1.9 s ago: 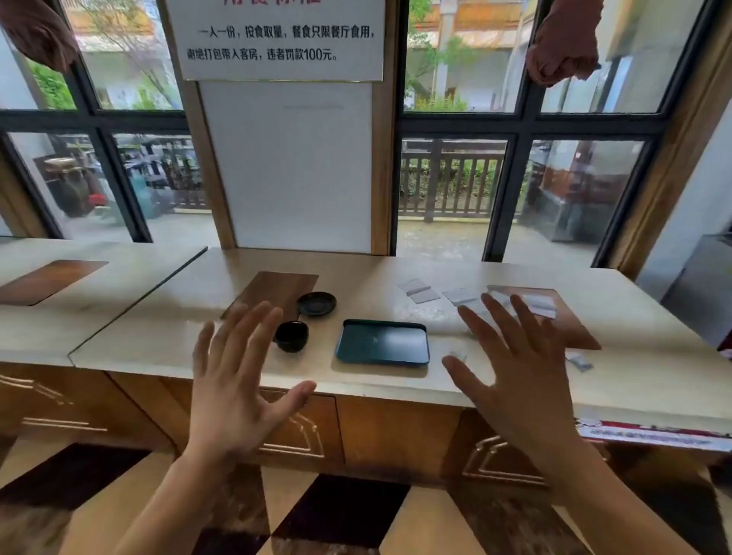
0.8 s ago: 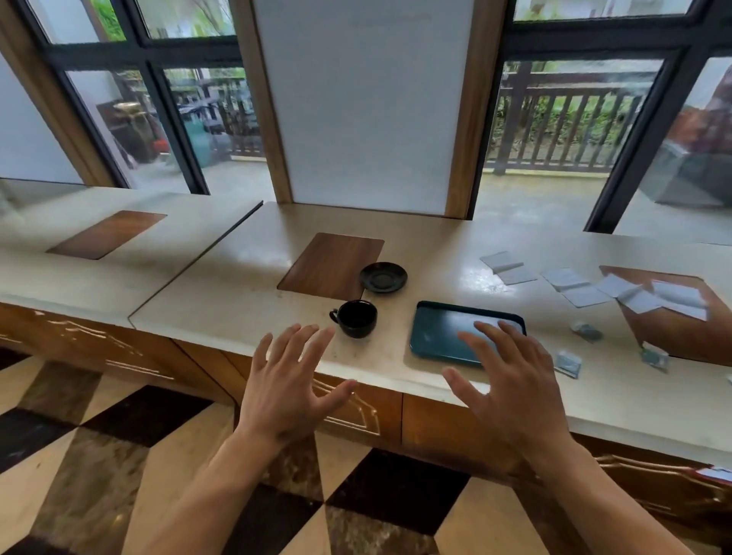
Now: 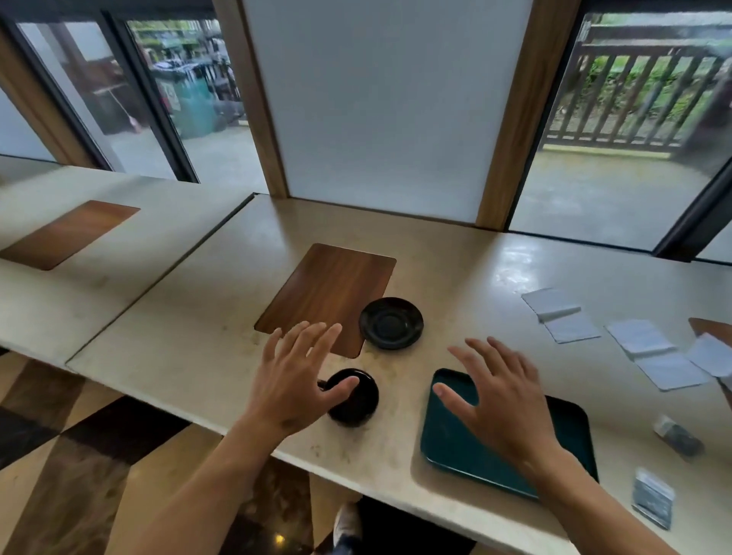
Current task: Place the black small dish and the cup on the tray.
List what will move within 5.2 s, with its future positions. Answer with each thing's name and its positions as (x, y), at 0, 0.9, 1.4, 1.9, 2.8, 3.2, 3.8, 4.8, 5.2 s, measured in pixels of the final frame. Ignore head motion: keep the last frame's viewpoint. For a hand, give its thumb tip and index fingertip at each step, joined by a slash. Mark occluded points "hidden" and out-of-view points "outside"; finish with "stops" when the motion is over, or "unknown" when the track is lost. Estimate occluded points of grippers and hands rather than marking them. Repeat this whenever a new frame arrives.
small black saucer: (391, 323) (391, 323) (391, 323) (397, 316) (473, 379) (468, 406) (469, 417) stops
left hand: (353, 371)/(335, 321) (366, 325)/(361, 298) (367, 340)/(364, 303) (373, 338)/(374, 300) (442, 411)/(434, 358) (439, 439)/(431, 385) (440, 448)/(431, 397) (425, 425)/(419, 370) (319, 381)/(329, 365)
right hand: (438, 384)/(452, 350) (404, 334)/(422, 308) (400, 352)/(422, 310) (402, 341)/(425, 301) (496, 426)/(513, 356) (488, 452)/(509, 382) (488, 462)/(509, 394) (456, 447)/(481, 380) (360, 422)/(379, 367)

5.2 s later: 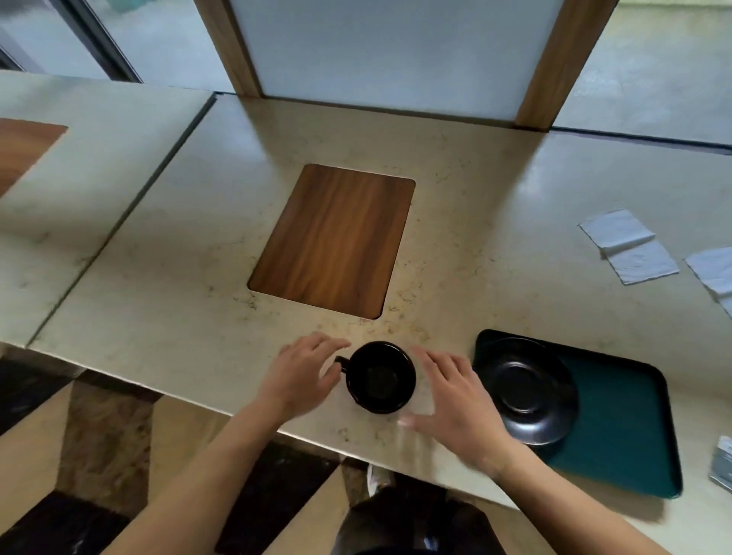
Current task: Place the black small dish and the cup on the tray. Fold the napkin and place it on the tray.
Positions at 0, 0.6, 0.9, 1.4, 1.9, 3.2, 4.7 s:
black cup: (380, 377) (382, 376) (419, 368) (525, 372) (535, 382) (542, 391) hidden
left hand: (340, 363)/(349, 339) (346, 361)/(350, 355) (376, 357)/(382, 351) (479, 362)/(478, 353) (489, 374)/(487, 362) (618, 296)/(613, 290) (633, 229)/(630, 231)
right hand: (398, 415)/(415, 342) (382, 416)/(405, 340) (424, 410)/(441, 330) (543, 419)/(551, 333) (548, 430)/(562, 342) (711, 317)/(704, 297) (662, 239)/(664, 238)

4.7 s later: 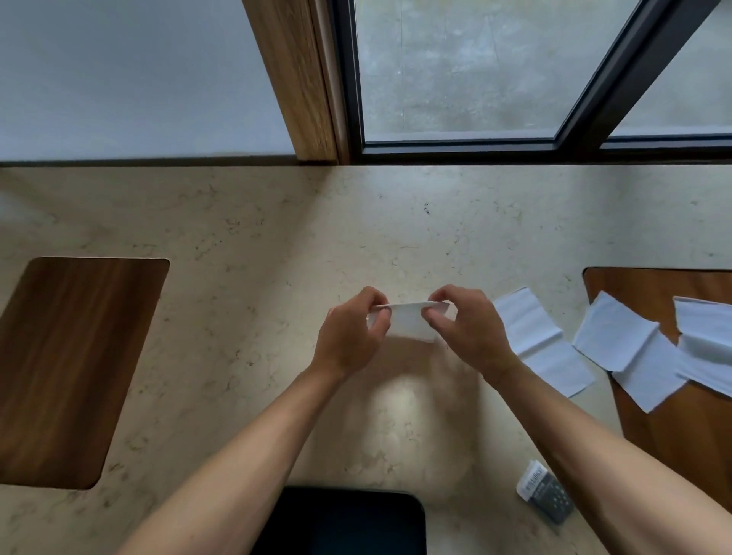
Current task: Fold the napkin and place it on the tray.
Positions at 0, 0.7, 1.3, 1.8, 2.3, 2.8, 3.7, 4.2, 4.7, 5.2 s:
white napkin: (407, 319) (384, 351) (386, 348) (377, 348) (377, 348) (377, 348) hidden hidden hidden hidden
white napkin: (540, 342) (540, 342) (540, 342) (540, 342) (534, 346) (484, 345) (386, 347) (385, 347) (388, 357) (388, 357)
left hand: (385, 310)/(383, 311) (360, 327)/(356, 327) (362, 322)/(354, 312) (482, 356)/(471, 338) (517, 351)/(507, 347) (456, 322)/(455, 326) (358, 334)/(354, 327) (362, 332)/(347, 314) (481, 338)/(465, 323) (644, 374)/(605, 350)
right hand: (427, 309)/(432, 306) (407, 335)/(409, 323) (414, 330)/(422, 305) (541, 349)/(529, 327) (544, 346)/(545, 333) (503, 337)/(515, 341) (412, 334)/(418, 339) (409, 333)/(425, 331) (517, 327)/(527, 318) (651, 359)/(638, 337)

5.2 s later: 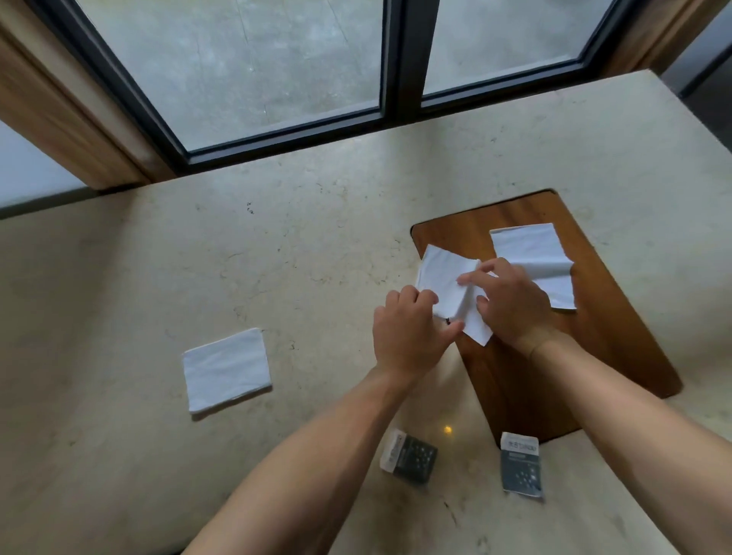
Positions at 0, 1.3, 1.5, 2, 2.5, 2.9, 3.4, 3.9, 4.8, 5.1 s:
white napkin: (456, 293) (245, 356) (225, 366) (228, 369) (229, 369) (228, 378) stops
white napkin: (534, 262) (534, 262) (534, 262) (534, 262) (534, 262) (534, 262) (534, 262) (534, 262) (482, 271) (388, 309)
left hand: (465, 312)/(435, 300) (198, 351)/(199, 353) (175, 368)/(175, 371) (183, 374)/(182, 377) (185, 371)/(183, 376) (183, 355)/(179, 355) (387, 320)/(379, 306) (509, 279)/(502, 258) (474, 244)/(468, 245) (348, 286)/(346, 290)
right hand: (478, 295)/(464, 277) (263, 333)/(265, 331) (241, 340)/(244, 337) (240, 341)/(246, 324) (250, 341)/(255, 322) (258, 337)/(276, 313) (462, 319)/(476, 300) (562, 288)/(571, 262) (515, 262)/(517, 268) (405, 293)/(409, 291)

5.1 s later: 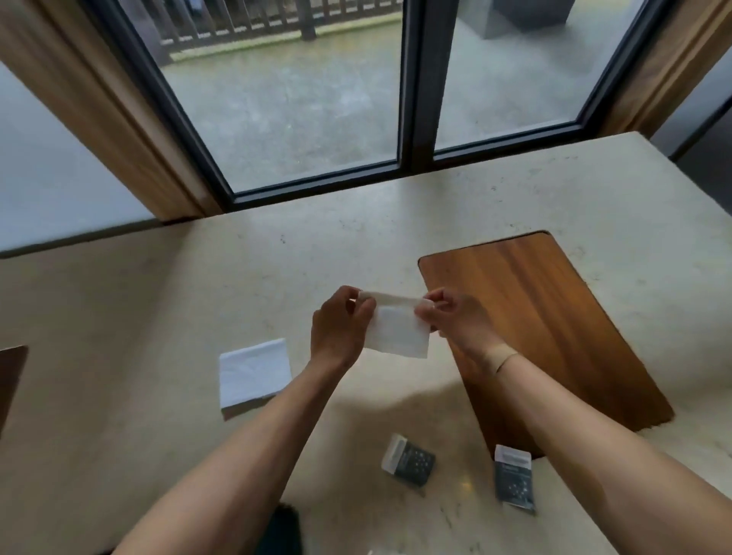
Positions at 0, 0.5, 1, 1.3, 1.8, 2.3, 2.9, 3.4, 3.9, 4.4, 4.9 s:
white napkin: (396, 325) (247, 371) (255, 372) (259, 372) (259, 373) (260, 373) (253, 379) (221, 391) (213, 477) (237, 554) outside
left hand: (363, 301)/(361, 305) (210, 363)/(211, 366) (220, 366)/(218, 368) (225, 364)/(221, 360) (229, 362)/(219, 350) (227, 359)/(225, 348) (224, 367)/(220, 364) (191, 376)/(191, 369) (176, 465)/(171, 461) (189, 549)/(191, 532) outside/(201, 508)
right hand: (410, 310)/(414, 308) (267, 352)/(268, 353) (273, 353)/(278, 353) (277, 352)/(283, 352) (278, 351)/(287, 351) (277, 352)/(281, 330) (280, 356)/(276, 349) (247, 368)/(249, 364) (244, 456)/(251, 438) (270, 529)/(278, 507) (274, 535)/(282, 478)

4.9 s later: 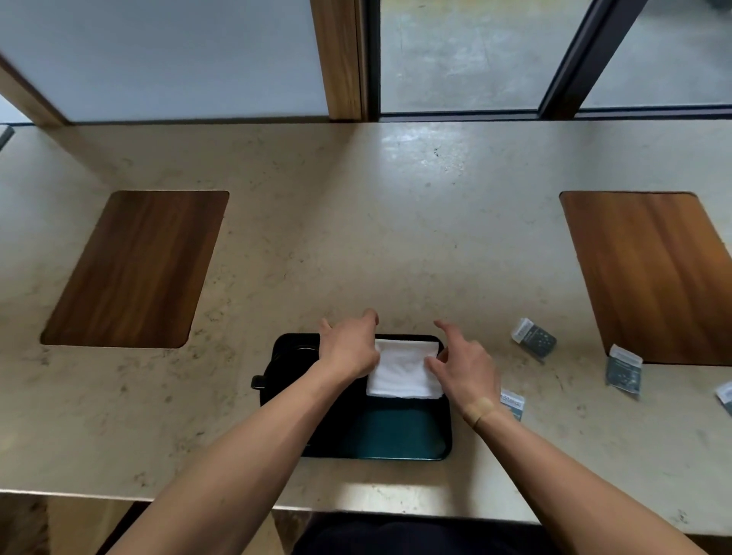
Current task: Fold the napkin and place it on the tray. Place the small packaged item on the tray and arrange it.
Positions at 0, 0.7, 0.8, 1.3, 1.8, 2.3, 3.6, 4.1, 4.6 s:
small grey and white packet: (512, 405) (512, 405) (512, 405) (512, 405) (512, 405) (512, 405) (512, 407) (594, 369) (642, 372)
small grey and white packet: (534, 338) (534, 338) (534, 338) (534, 338) (534, 338) (534, 338) (533, 342) (671, 358) outside
left hand: (360, 349)/(372, 323) (365, 347)/(372, 325) (366, 349)/(372, 325) (377, 334)/(373, 317) (431, 303)/(431, 300) (517, 335)/(511, 328) (507, 410)/(500, 390) (592, 370)/(587, 361) (645, 377)/(624, 339)
right hand: (428, 352)/(438, 316) (428, 347)/(433, 319) (428, 347)/(432, 319) (431, 340)/(428, 323) (484, 321)/(487, 314) (570, 340)/(572, 331) (529, 342)/(536, 336) (670, 357)/(671, 350) outside

